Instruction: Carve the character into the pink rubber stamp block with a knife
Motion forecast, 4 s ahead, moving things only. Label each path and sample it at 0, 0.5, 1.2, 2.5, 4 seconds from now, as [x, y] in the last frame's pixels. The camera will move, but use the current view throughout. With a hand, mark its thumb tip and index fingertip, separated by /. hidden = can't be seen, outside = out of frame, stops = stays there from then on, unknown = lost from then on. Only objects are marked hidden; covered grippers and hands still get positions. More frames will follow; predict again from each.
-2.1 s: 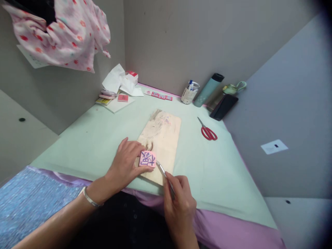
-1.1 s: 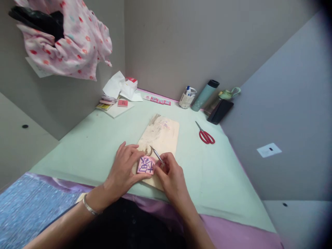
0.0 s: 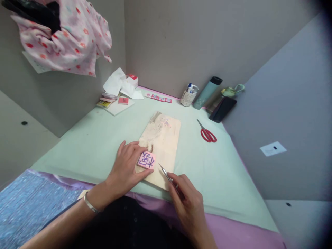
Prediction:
silver craft knife: [170, 179] [164, 178] [165, 177] [163, 178] [163, 180]
right hand: [171, 184]/[166, 175] [168, 182]/[162, 177] [170, 182]/[164, 177] [166, 179]/[160, 180] [165, 180]/[161, 175]

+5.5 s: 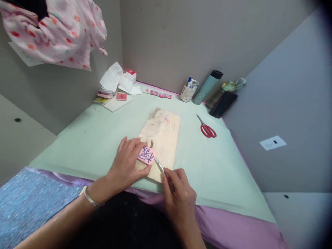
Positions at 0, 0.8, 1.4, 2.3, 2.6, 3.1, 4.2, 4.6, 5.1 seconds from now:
pink rubber stamp block: [146, 155] [146, 154] [146, 154] [146, 153] [146, 153] [147, 154] [146, 153] [147, 161] [151, 161]
silver craft knife: [165, 174] [163, 174] [163, 173] [164, 172] [164, 172] [164, 171] [165, 169] [185, 154] [170, 152]
left hand: [148, 161]/[148, 147] [146, 161]/[148, 147] [146, 160]/[147, 147] [145, 159]/[147, 146] [145, 159]/[147, 146] [145, 159]/[147, 146] [145, 159]/[147, 146] [144, 166]/[148, 150] [151, 170]/[151, 168]
right hand: [167, 175]/[163, 170] [166, 175]/[161, 171] [166, 174]/[161, 170] [165, 173]/[162, 169] [165, 172]/[162, 168] [166, 171]/[163, 166] [167, 169]/[163, 165] [185, 155]/[181, 153] [170, 154]/[166, 151]

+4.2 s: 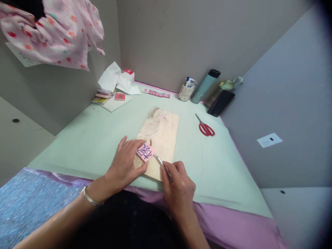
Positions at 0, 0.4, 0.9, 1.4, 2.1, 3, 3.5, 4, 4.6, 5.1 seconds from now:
pink rubber stamp block: [145, 152] [146, 160] [150, 160] [155, 160] [147, 159] [149, 154] [149, 150] stops
silver craft knife: [164, 167] [184, 153] [169, 151] [166, 149] [167, 151] [183, 158] [180, 157] [194, 152] [182, 169] [178, 172]
left hand: [144, 158]/[146, 145] [144, 165]/[147, 149] [151, 168]/[150, 167] [152, 160]/[151, 166] [144, 141]/[143, 147] [150, 162]/[154, 142] [152, 158]/[154, 139] [152, 158]/[155, 138] [149, 155]/[157, 139] [150, 155]/[157, 140]
right hand: [166, 167]/[162, 164] [184, 154]/[180, 152] [169, 153]/[165, 149] [166, 154]/[163, 150] [166, 154]/[163, 150] [182, 153]/[178, 146] [179, 154]/[178, 150] [185, 155]/[185, 146] [169, 158]/[170, 162] [165, 161]/[166, 167]

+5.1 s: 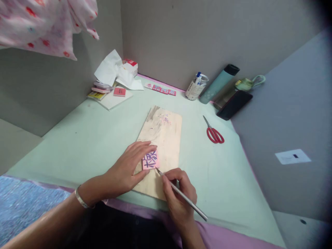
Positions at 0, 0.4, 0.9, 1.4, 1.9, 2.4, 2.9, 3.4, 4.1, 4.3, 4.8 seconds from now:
silver craft knife: [181, 194] [180, 198] [179, 197] [177, 198] [177, 199] [178, 199] [170, 206] [178, 205] [173, 209] stops
left hand: [149, 167]/[157, 150] [147, 167]/[157, 150] [146, 167]/[156, 150] [146, 166]/[156, 150] [146, 166]/[156, 150] [149, 169]/[153, 151] [153, 174]/[153, 151] [156, 177]/[153, 154] stops
right hand: [165, 176]/[167, 185] [164, 175]/[166, 186] [165, 174]/[166, 185] [164, 175]/[165, 186] [164, 176]/[167, 187] [165, 175]/[167, 188] [163, 179]/[162, 191] [168, 178]/[167, 190] [164, 180]/[163, 192] stops

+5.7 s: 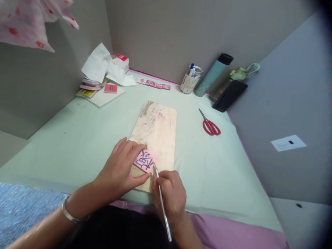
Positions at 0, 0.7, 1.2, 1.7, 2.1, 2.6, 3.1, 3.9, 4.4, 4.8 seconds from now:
silver craft knife: [163, 203] [177, 193] [165, 176] [164, 180] [158, 181] [166, 172] [186, 160] [179, 186] [189, 198] [177, 191]
left hand: [147, 168]/[147, 150] [142, 169]/[148, 151] [141, 168]/[149, 151] [142, 168]/[150, 152] [142, 168]/[150, 152] [140, 170]/[149, 152] [138, 171]/[148, 153] [136, 168]/[146, 152] stops
right hand: [156, 177]/[154, 187] [162, 172]/[159, 172] [151, 167]/[151, 165] [157, 167]/[151, 167] [156, 167]/[150, 174] [160, 162]/[157, 166] [176, 151]/[175, 153] [176, 172]/[171, 170] [172, 179]/[172, 176] [161, 176]/[158, 180]

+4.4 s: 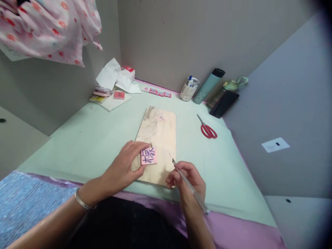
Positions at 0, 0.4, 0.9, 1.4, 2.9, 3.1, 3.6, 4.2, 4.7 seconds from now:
silver craft knife: [189, 185] [180, 181] [177, 180] [177, 181] [172, 194] [172, 189] [187, 169] [194, 160] [167, 168]
left hand: [143, 163]/[151, 147] [144, 162]/[151, 147] [143, 163]/[151, 147] [143, 163]/[151, 148] [143, 163]/[150, 149] [145, 162]/[148, 148] [150, 163]/[148, 144] [147, 160]/[150, 145] [149, 159]/[149, 146]
right hand: [175, 170]/[175, 167] [165, 169]/[163, 172] [163, 169]/[163, 174] [163, 170]/[162, 175] [161, 174]/[159, 175] [164, 172]/[160, 170] [179, 168]/[182, 153] [192, 164]/[191, 155] [171, 172]/[166, 164]

